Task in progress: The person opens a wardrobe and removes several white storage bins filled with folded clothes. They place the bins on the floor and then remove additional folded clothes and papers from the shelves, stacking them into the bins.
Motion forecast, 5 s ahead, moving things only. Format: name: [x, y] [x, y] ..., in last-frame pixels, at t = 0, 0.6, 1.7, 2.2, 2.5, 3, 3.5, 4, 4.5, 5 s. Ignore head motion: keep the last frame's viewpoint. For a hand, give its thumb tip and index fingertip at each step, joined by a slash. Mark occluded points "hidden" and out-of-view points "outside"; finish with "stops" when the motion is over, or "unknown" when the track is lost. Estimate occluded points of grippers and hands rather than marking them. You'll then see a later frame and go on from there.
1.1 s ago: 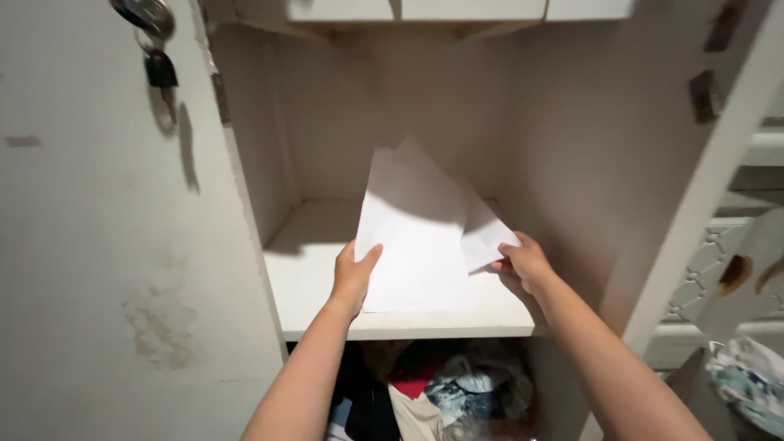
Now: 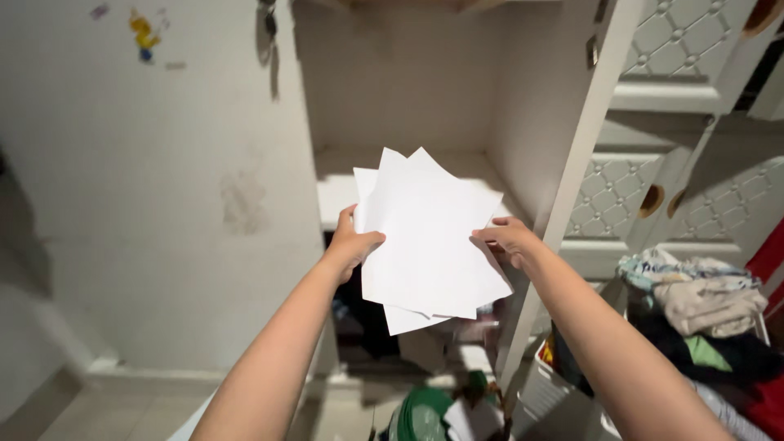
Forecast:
stack of white paper sheets: [426, 241] [362, 355] outside outside outside hidden hidden hidden hidden hidden
left hand: [382, 237]/[358, 208] [314, 334]/[315, 321] [305, 402]/[284, 382] [384, 333]/[372, 316] [426, 248]/[422, 237] [425, 169]/[425, 156] [410, 107]/[420, 101] [411, 111]/[418, 109] [422, 155]/[428, 144] [577, 53]/[583, 32]
right hand: [473, 234]/[491, 222] [406, 332]/[410, 312] [332, 398]/[341, 384] [392, 343]/[398, 330] [434, 257]/[438, 243] [433, 168]/[439, 151] [422, 117]/[424, 107] [429, 119]/[435, 107] [456, 156]/[463, 138] [588, 67]/[598, 41]

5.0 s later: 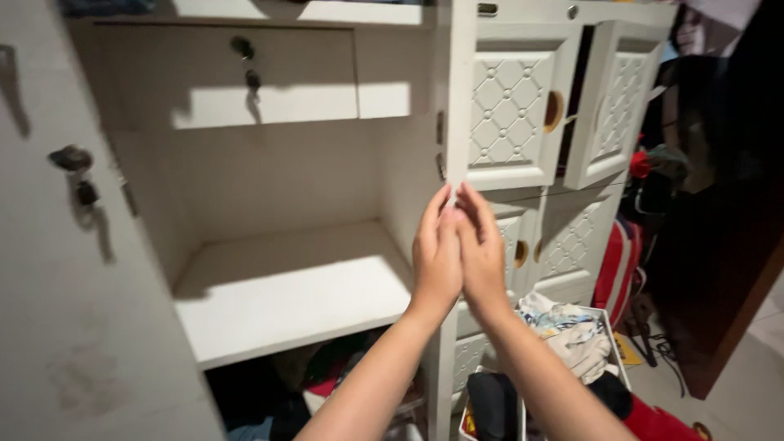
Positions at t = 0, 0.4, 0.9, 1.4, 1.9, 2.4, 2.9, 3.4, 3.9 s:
crumpled white tissue: hidden hidden outside outside [498, 115] [368, 208] [319, 264] [330, 268] [341, 242]
left hand: [447, 212]/[448, 188] [532, 74]/[519, 58] outside outside [484, 131]/[502, 129] [351, 221]/[351, 208] [328, 273]/[332, 262] [295, 296]/[292, 279] [304, 284]/[301, 273]
right hand: [459, 214]/[461, 188] [528, 66]/[547, 35] outside outside [500, 177]/[509, 156] [363, 263]/[362, 198] [338, 285]/[325, 261] [339, 281]/[331, 267] [359, 252]/[354, 244]

